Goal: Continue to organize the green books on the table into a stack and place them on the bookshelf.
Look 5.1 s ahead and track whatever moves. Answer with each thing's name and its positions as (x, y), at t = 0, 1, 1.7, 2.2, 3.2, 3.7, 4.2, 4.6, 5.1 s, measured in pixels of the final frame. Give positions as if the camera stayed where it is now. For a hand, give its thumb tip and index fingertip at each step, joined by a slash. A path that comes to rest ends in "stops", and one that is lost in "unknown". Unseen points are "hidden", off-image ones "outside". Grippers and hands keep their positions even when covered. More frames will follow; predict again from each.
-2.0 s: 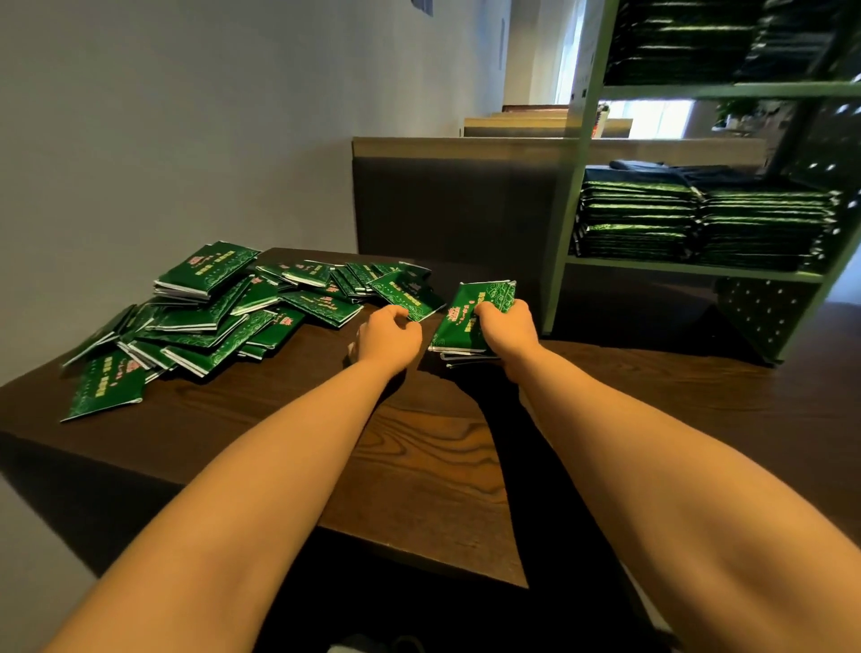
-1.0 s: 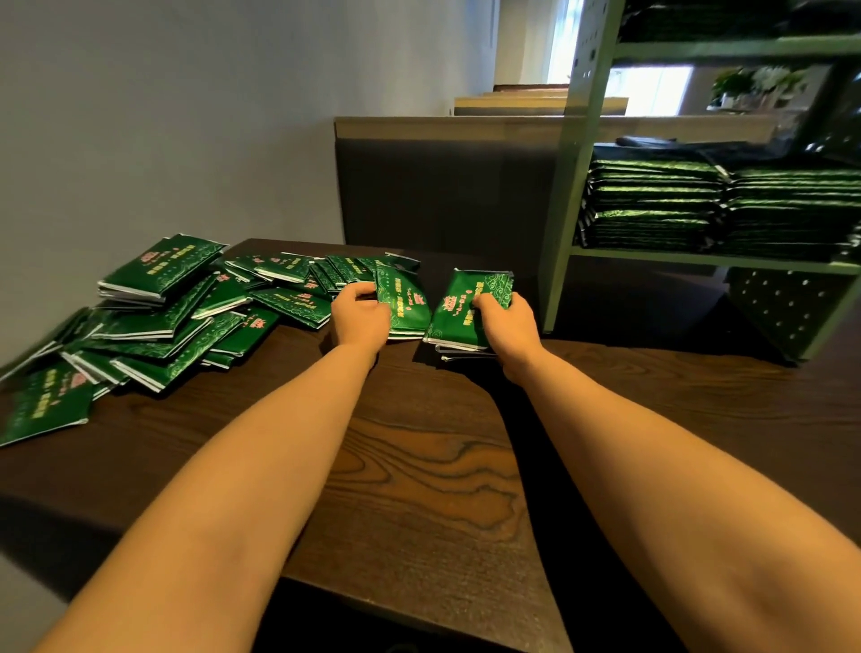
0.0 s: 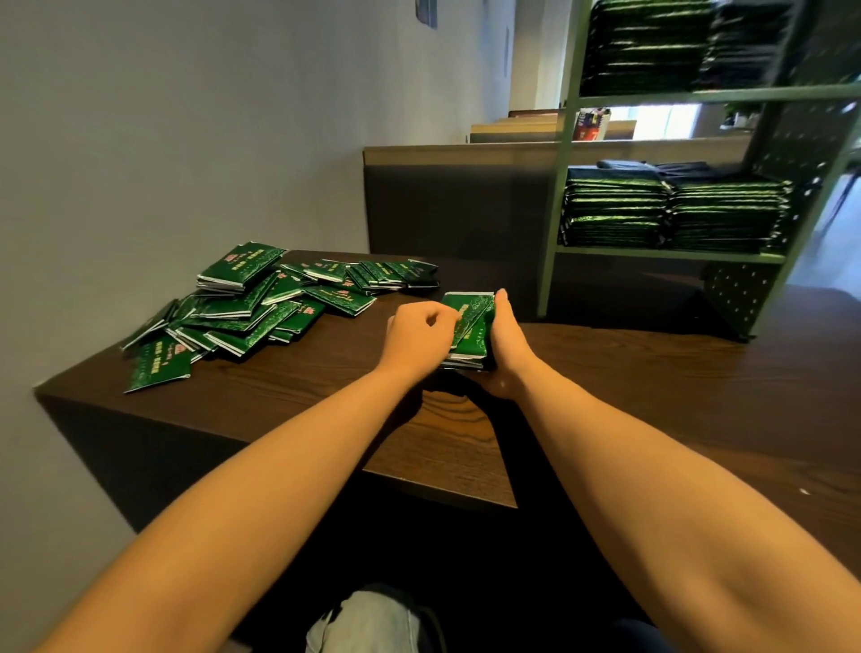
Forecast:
stack of green booklets: (467, 342) (438, 316) (439, 316) (441, 338) (364, 329) (339, 318) (335, 318) (335, 318) (351, 336)
green booklet: (468, 320) (438, 305) (438, 306) hidden hidden hidden hidden hidden hidden
green booklet: (342, 299) (340, 296) (363, 307) (442, 317) (364, 316) (339, 306) (336, 306) (336, 308) hidden
green booklet: (242, 261) (242, 261) (242, 261) (242, 261) (242, 261) (242, 261) (266, 273) (268, 274) (337, 306)
left hand: (446, 314)/(461, 319) (364, 313)/(347, 295) (357, 312)/(358, 309) (411, 296)/(406, 283) (276, 326)/(263, 304) (251, 286)/(238, 269) (263, 296)/(249, 285) (253, 277)/(260, 271) (329, 313)/(311, 303)
right hand: (499, 292)/(454, 319) (439, 306)/(451, 306) (434, 304)/(447, 308) (424, 310)/(441, 327) (356, 311)/(372, 322) (335, 297)/(355, 310) (324, 297)/(343, 310) (325, 295)/(346, 310) (349, 275)/(372, 318)

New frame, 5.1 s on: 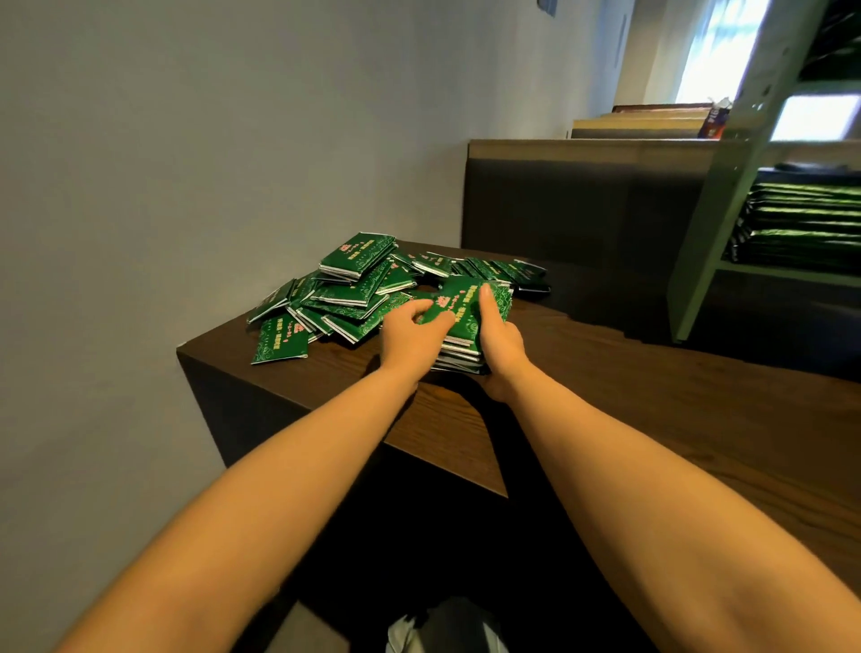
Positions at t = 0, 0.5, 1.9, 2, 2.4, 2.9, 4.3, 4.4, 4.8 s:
stack of green booklets: (465, 337) (467, 336) (444, 317) (450, 320) (476, 334) (479, 332) (484, 316) stops
green booklet: (358, 252) (358, 252) (411, 248) (428, 261) (462, 299) (481, 306) (489, 301) stops
green booklet: (416, 303) (416, 303) (416, 303) (416, 303) (416, 303) (416, 303) (415, 325) (419, 325) (419, 348)
left hand: (450, 311)/(429, 298) (439, 324)/(437, 303) (387, 265)/(388, 253) (402, 280)/(403, 272) (450, 334)/(453, 310) (443, 346)/(450, 313) (389, 335)/(401, 323) (388, 334)/(405, 324) (398, 326)/(395, 323)
right hand: (479, 274)/(484, 320) (448, 313)/(462, 320) (432, 298)/(452, 313) (436, 296)/(456, 314) (482, 273)/(482, 322) (461, 311)/(465, 323) (472, 302)/(486, 317) (475, 301)/(486, 317) (482, 306)/(475, 315)

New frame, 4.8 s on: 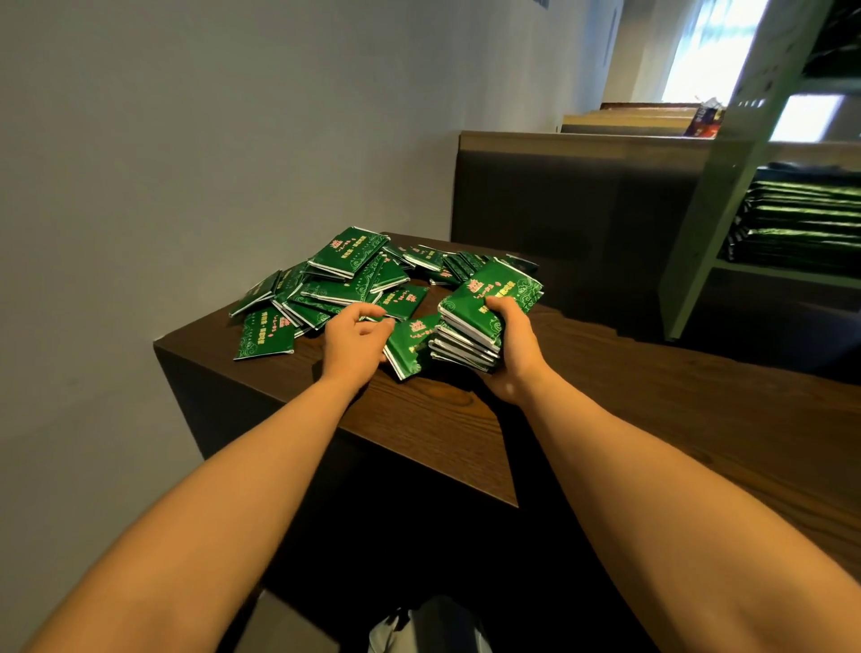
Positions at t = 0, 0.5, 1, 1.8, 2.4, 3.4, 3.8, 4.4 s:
stack of green booklets: (484, 314) (480, 304) (481, 319) (618, 345) (696, 363) (671, 371) (659, 347) (658, 391)
left hand: (389, 322)/(386, 318) (421, 330)/(436, 312) (443, 307)/(454, 321) (613, 350)/(602, 329) (695, 381)/(692, 314) (676, 317)/(670, 322) (635, 308)/(638, 322) (645, 415)/(643, 367)
right hand: (477, 302)/(468, 312) (471, 293)/(462, 302) (471, 309)/(464, 319) (621, 354)/(597, 322) (696, 409)/(689, 333) (651, 407)/(657, 353) (655, 387)/(679, 341) (663, 433)/(663, 366)

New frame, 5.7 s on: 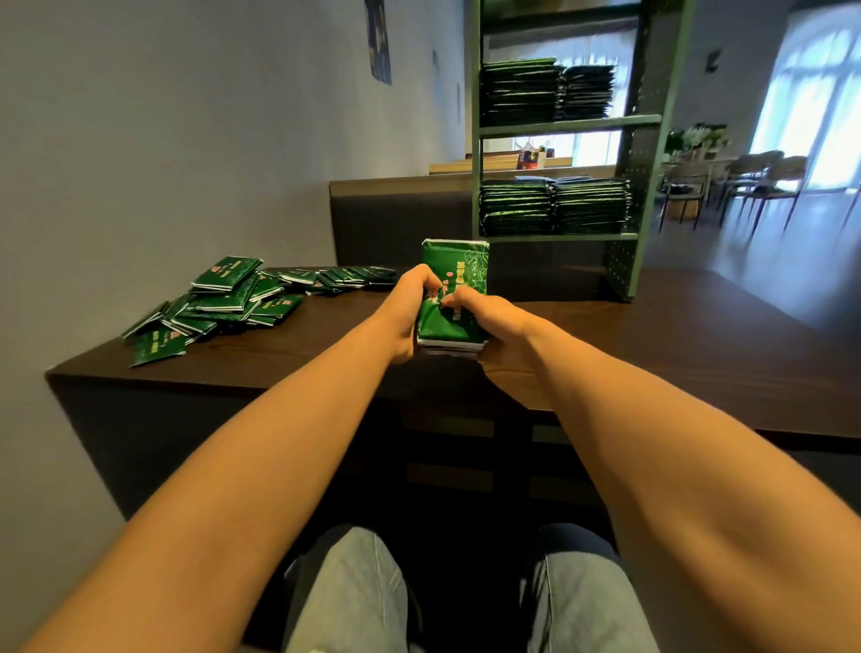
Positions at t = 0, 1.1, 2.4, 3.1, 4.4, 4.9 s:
stack of green booklets: (453, 294) (453, 168) (615, 70) (599, 91) (600, 66) (600, 60)
left hand: (438, 288)/(468, 292) (452, 162)/(446, 191) (578, 106)/(599, 47) (568, 114)/(582, 67) (581, 87)/(578, 57) (460, 146)/(445, 158)
right hand: (446, 305)/(439, 314) (440, 148)/(438, 199) (616, 48)/(627, 109) (604, 57)/(620, 116) (619, 28)/(618, 31) (482, 146)/(481, 154)

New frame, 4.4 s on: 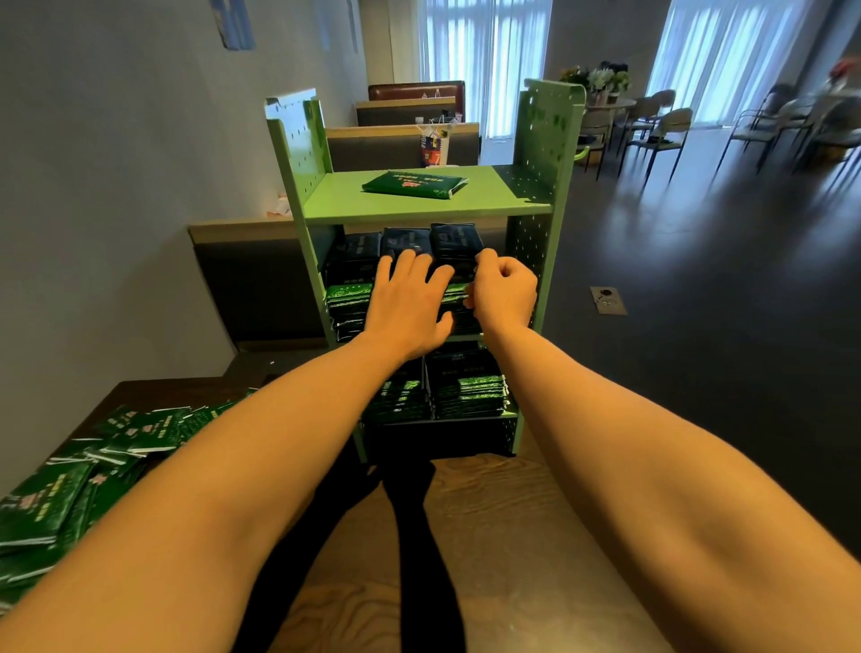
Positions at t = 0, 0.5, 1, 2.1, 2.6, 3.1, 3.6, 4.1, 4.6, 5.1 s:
stack of green booklets: (464, 299) (461, 319) hidden hidden hidden hidden hidden hidden hidden hidden
green booklet: outside outside outside (2, 652) (96, 623) (117, 579) (159, 548) (160, 548) (163, 556) (190, 564)
green booklet: (40, 502) (40, 502) (40, 502) (40, 502) (40, 502) (40, 502) (40, 502) (55, 500) (135, 532) (184, 526)
left hand: (446, 315)/(442, 269) (308, 421)/(292, 428) (176, 581)/(166, 566) outside/(25, 635) (108, 644)/(99, 610) (95, 596)/(106, 591) (72, 552)/(32, 535) (61, 536)/(45, 519) (104, 565)/(108, 543) (143, 579)/(144, 570)
right hand: (482, 260)/(479, 281) (337, 398)/(336, 419) (213, 549)/(217, 544) (106, 600)/(115, 586) (114, 594)/(121, 613) (132, 561)/(141, 569) (167, 538)/(175, 543) (164, 539)/(170, 543) (176, 518)/(170, 529) (174, 541)/(181, 533)

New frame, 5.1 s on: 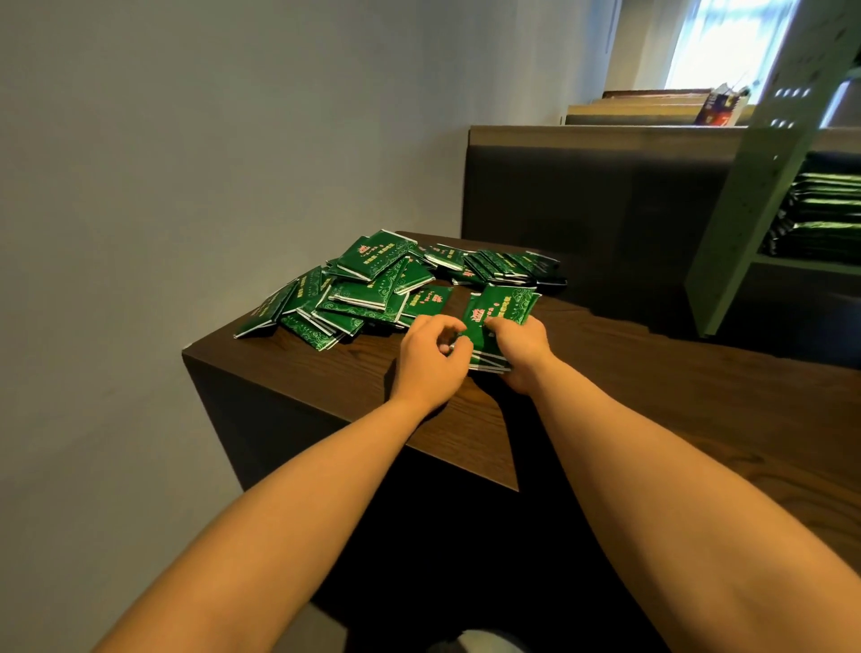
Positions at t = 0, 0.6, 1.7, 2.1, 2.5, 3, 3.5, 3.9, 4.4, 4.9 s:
green booklet: (487, 361) (458, 355) (467, 355) (472, 364) (469, 363) (446, 356) (450, 353) (461, 351) (455, 355) (454, 355)
green booklet: (495, 315) (469, 309) (476, 334) hidden hidden hidden hidden hidden hidden hidden
green booklet: (377, 254) (379, 251) (458, 309) (483, 312) (475, 315) (457, 304) (460, 303) hidden hidden hidden
green booklet: hidden hidden (364, 256) (364, 256) (364, 256) (370, 255) (403, 268) (466, 301) stops
left hand: (460, 338)/(464, 330) (377, 280)/(349, 248) (422, 333)/(431, 315) (434, 345)/(449, 317) (433, 335)/(423, 304) (381, 277)/(349, 259) (407, 287)/(386, 266) (455, 340)/(444, 304) (400, 309)/(366, 275) (385, 299)/(366, 284)
right hand: (480, 328)/(484, 326) (468, 315)/(481, 306) (511, 282)/(500, 309) (474, 324)/(489, 316) (470, 317)/(474, 314) (460, 308)/(468, 295) (461, 306)/(469, 296) (463, 290)/(484, 304) (470, 307)/(482, 303) (469, 306)/(479, 302)

